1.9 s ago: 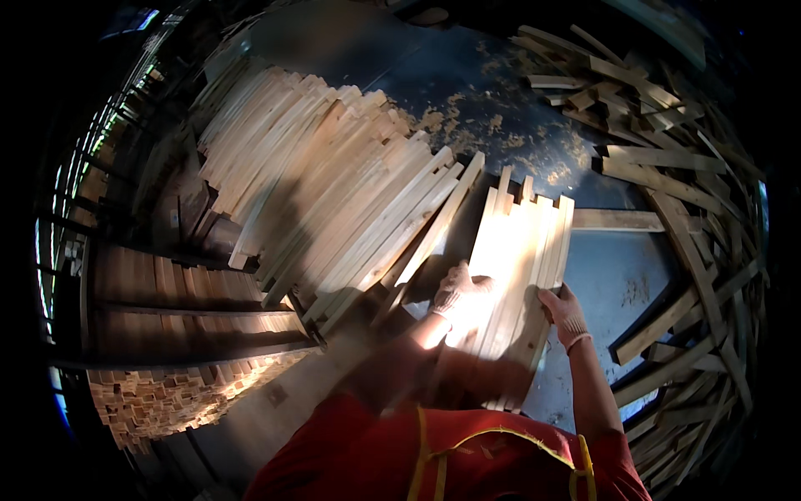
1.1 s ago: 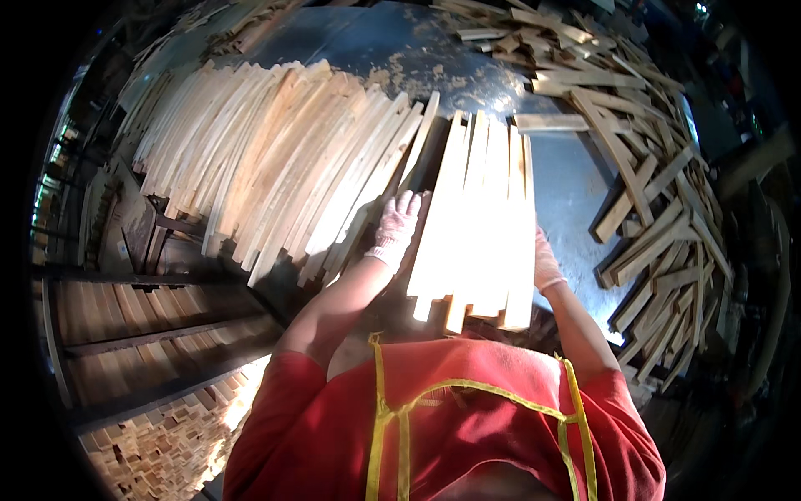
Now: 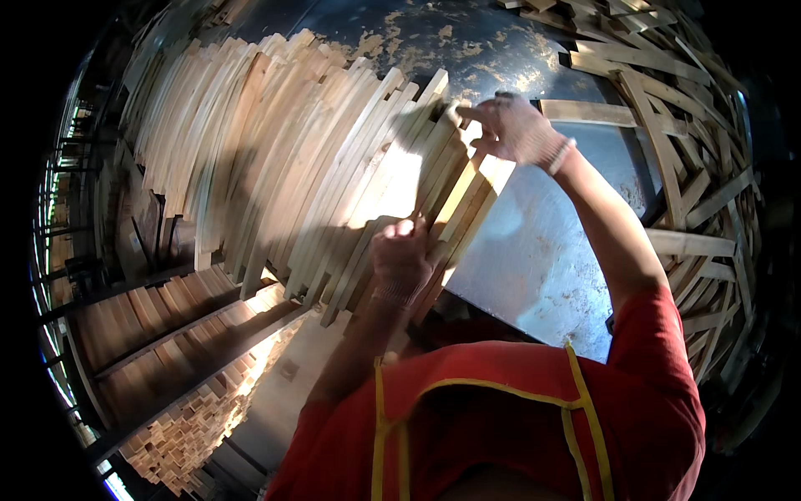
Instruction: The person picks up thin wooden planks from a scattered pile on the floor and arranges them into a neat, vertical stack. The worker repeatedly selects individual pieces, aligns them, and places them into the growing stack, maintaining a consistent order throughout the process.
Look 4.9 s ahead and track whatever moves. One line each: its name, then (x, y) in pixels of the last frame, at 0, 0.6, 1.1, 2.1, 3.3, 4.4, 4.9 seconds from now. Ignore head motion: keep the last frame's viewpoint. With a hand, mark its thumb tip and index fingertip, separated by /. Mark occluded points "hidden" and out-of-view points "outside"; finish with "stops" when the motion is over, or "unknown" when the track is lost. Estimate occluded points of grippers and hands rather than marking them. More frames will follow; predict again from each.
bundle of pale wooden planks: (453, 207) (426, 237) (452, 240) (438, 196) (430, 232) (443, 228) (440, 210)
thin tan wooden plank: (653, 144) (653, 144) (653, 144) (634, 125) (598, 244) (497, 255) (460, 209)
left hand: (440, 246)/(424, 225) (292, 207)/(278, 171) (423, 282)/(397, 227) (405, 283)/(395, 248) (331, 326)/(356, 320) (309, 238)/(287, 216) (406, 303)/(386, 284)
right hand: (472, 141)/(458, 108) (452, 280)/(455, 266) (412, 330)/(417, 308) (647, 167)/(662, 144) (451, 247)/(473, 223) (506, 228)/(509, 219) (453, 239)/(458, 212)

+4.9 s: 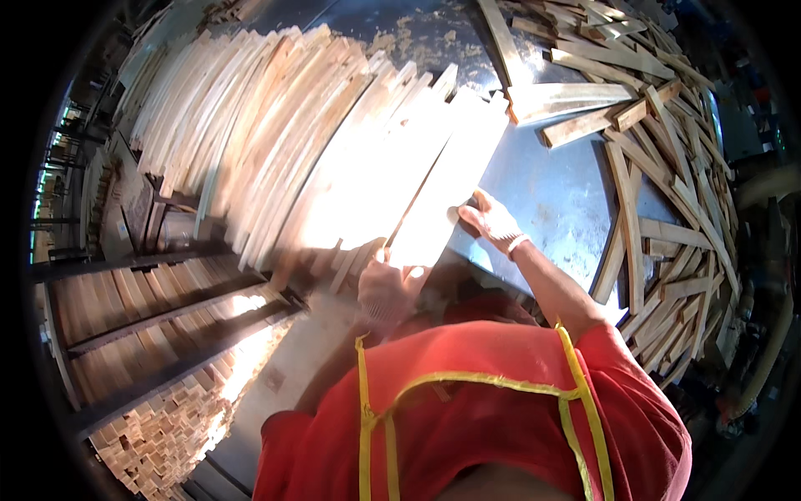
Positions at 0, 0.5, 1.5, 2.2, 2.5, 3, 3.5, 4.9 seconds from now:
flat pale wooden plank: (582, 125) (566, 122) (572, 132) (599, 137) (554, 174) (544, 188) (475, 182) (465, 194)
thin tan wooden plank: (466, 182) (459, 206) hidden hidden hidden hidden hidden hidden
thin tan wooden plank: (626, 219) (626, 219) (626, 219) (626, 219) (626, 219) (581, 253) (491, 189) (476, 199)
thin wooden plank: (616, 244) (616, 244) (616, 244) (616, 244) (616, 244) (616, 244) (616, 244) (541, 216)
brown wooden plank: hidden hidden hidden (664, 180) (664, 180) (664, 180) (664, 180) (579, 258)
thin wooden plank: hidden hidden hidden hidden hidden hidden (662, 182) (535, 248)
left hand: (416, 271)/(395, 254) (368, 281)/(374, 283) (346, 222)/(339, 187) (440, 241)/(445, 204) (454, 254)/(456, 244) (477, 270)/(476, 226) (449, 285)/(440, 238) (476, 297)/(479, 250)
right hand: (459, 210)/(461, 190) (581, 114)/(574, 116) (457, 220)/(461, 190) (564, 150)/(563, 145) (513, 218)/(510, 190) (576, 238)/(582, 232) (464, 233)/(470, 224) (588, 230)/(585, 230)

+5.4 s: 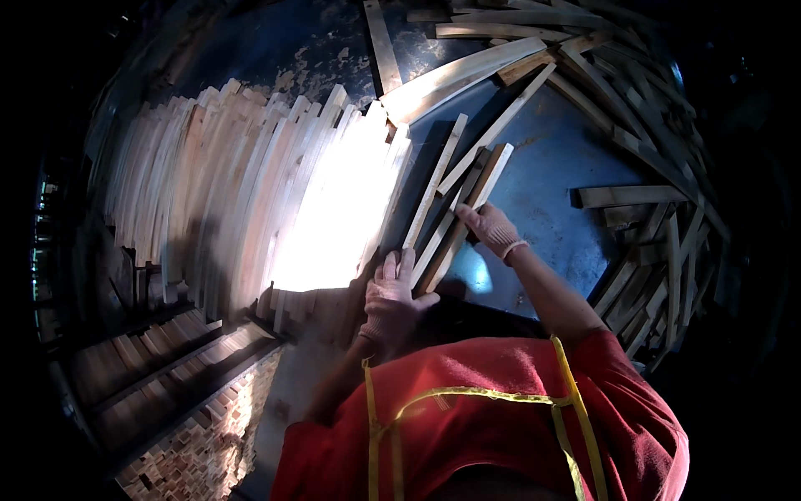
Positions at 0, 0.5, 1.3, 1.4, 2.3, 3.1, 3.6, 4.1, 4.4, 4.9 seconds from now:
thin wooden plank: (434, 185) (431, 193) (396, 198) (396, 198) (396, 198) hidden hidden hidden hidden hidden
brown wooden plank: (466, 219) (437, 212) (414, 206) (414, 206) (414, 206) hidden hidden hidden hidden hidden
thin wooden plank: (448, 225) (425, 212) (394, 202) (394, 202) hidden hidden hidden hidden hidden hidden
long tan wooden plank: (498, 128) (502, 121) (419, 203) (423, 203) (421, 201) hidden hidden hidden hidden hidden
thin wooden plank: (632, 195) (632, 195) (602, 195) (602, 200) (459, 202) (425, 199) (425, 199) (425, 199) hidden hidden
thin tan wooden plank: hidden hidden (626, 215) (617, 215) (514, 224) (431, 207) (433, 203) (433, 203) (433, 203) hidden
pair of thin wooden planks: hidden hidden (611, 149) (611, 149) (611, 149) (611, 149) (615, 141) (547, 203) (445, 234) (441, 221)
brown wooden plank: hidden hidden hidden hidden hidden (609, 175) (609, 175) (609, 175) (609, 175) (541, 265)
left hand: (427, 292)/(407, 249) (419, 299)/(400, 265) (396, 290)/(390, 253) (406, 286)/(396, 248) (448, 265)/(431, 248) (408, 287)/(405, 263) (412, 282)/(411, 261) (428, 290)/(410, 258) (437, 301)/(422, 259) (427, 280)/(424, 239)
right hand: (461, 211)/(472, 210) (521, 90)/(516, 99) (541, 210)/(547, 173) (580, 212)/(581, 187) (510, 225)/(512, 235) (643, 218)/(660, 201) (608, 157)/(609, 132) (534, 211)/(537, 182) (456, 253)/(459, 223) (578, 238)/(579, 220)

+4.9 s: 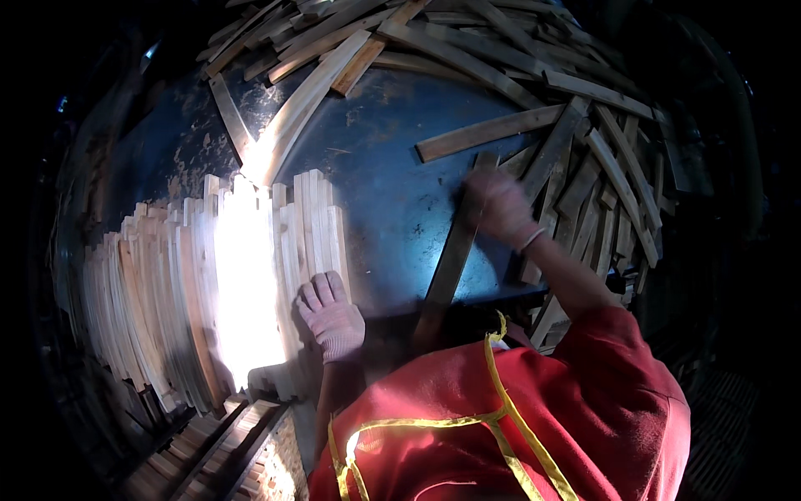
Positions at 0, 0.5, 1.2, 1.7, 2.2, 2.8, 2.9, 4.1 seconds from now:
brown wooden plank: (457, 244) (443, 241) (349, 255) (348, 249) hidden hidden hidden hidden
thin wooden plank: (551, 153) (534, 214) (365, 235) (376, 242) (376, 242) (386, 249) (388, 251) hidden
long pale wooden plank: (601, 94) (601, 94) (601, 94) (462, 121) (472, 168) (352, 308) (355, 309) hidden
brown wooden plank: (491, 132) (491, 132) (491, 132) (461, 138) (426, 198) (365, 307) (365, 309) (232, 432)
left hand: (350, 306)/(328, 272) (412, 320)/(401, 285) (381, 327)/(356, 298) (372, 331)/(358, 307) (348, 370)/(316, 353) (381, 391)/(384, 376) (381, 391)/(384, 375) (301, 352)/(289, 333)
right hand: (477, 203)/(471, 184) (532, 209)/(550, 178) (435, 219)/(421, 181) (482, 134)/(473, 99) (472, 168)/(465, 135) (392, 276)/(401, 256) (391, 280)/(398, 255) (378, 316)/(345, 306)

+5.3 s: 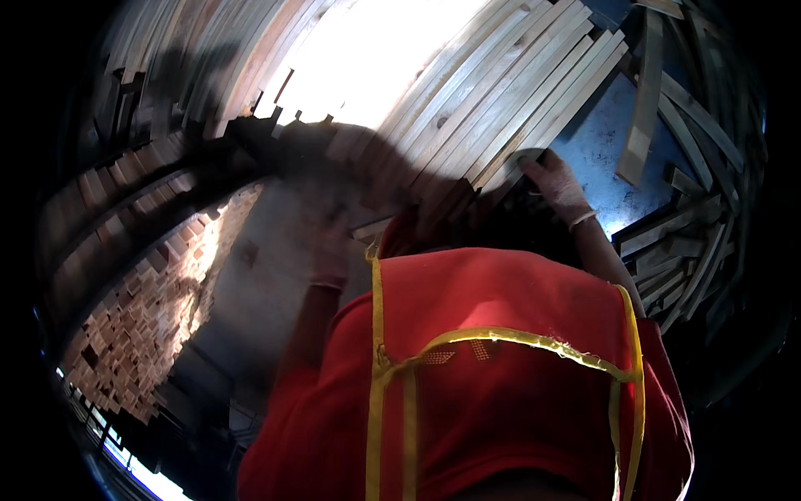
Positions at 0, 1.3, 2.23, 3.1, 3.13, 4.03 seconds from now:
bundle of pale wooden planks: (526, 113) (557, 117) (496, 93) (507, 82) (512, 84) (543, 92)
left hand: (347, 206)/(339, 193) (483, 253)/(493, 232) (327, 73)/(314, 32) (226, 106)/(183, 102) (240, 120)/(206, 120) (516, 87)/(462, 56)
right hand: (519, 160)/(526, 157) (551, 126)/(532, 122) (516, 129)/(526, 111) (504, 144)/(520, 121) (508, 141)/(524, 120) (586, 110)/(585, 97)

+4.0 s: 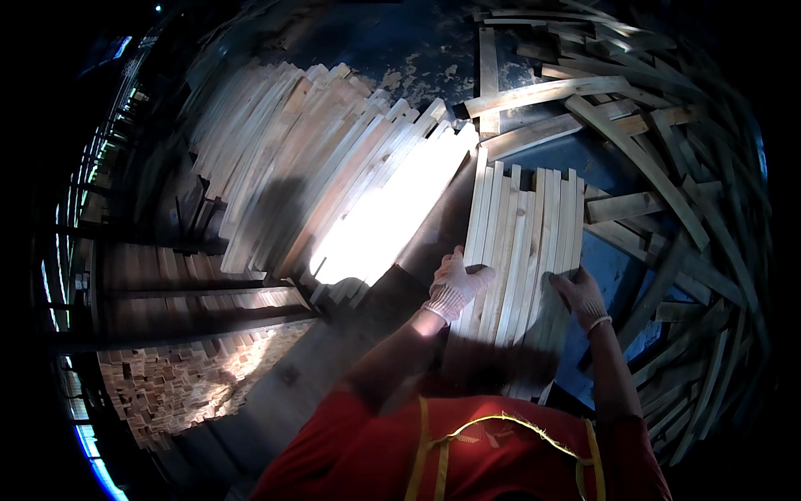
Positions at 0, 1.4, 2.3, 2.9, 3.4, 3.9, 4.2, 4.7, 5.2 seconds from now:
bundle of pale wooden planks: (519, 269) (465, 278) (477, 283) (475, 288) (407, 246) (437, 262) (457, 267) (448, 274) (448, 262)
left hand: (491, 272)/(453, 246) (396, 352)/(396, 345) (413, 344)/(429, 344) (425, 309)/(454, 326) (385, 289)/(388, 285) (392, 228)/(371, 189) (329, 255)/(311, 233) (368, 312)/(383, 310) (409, 263)/(413, 240)
right hand: (552, 280)/(561, 264) (517, 299)/(525, 269) (478, 351)/(480, 336) (468, 353)/(468, 335) (389, 318)/(405, 307) (446, 296)/(469, 266) (472, 269)/(487, 259) (467, 284)/(476, 269) (472, 284)/(481, 265)

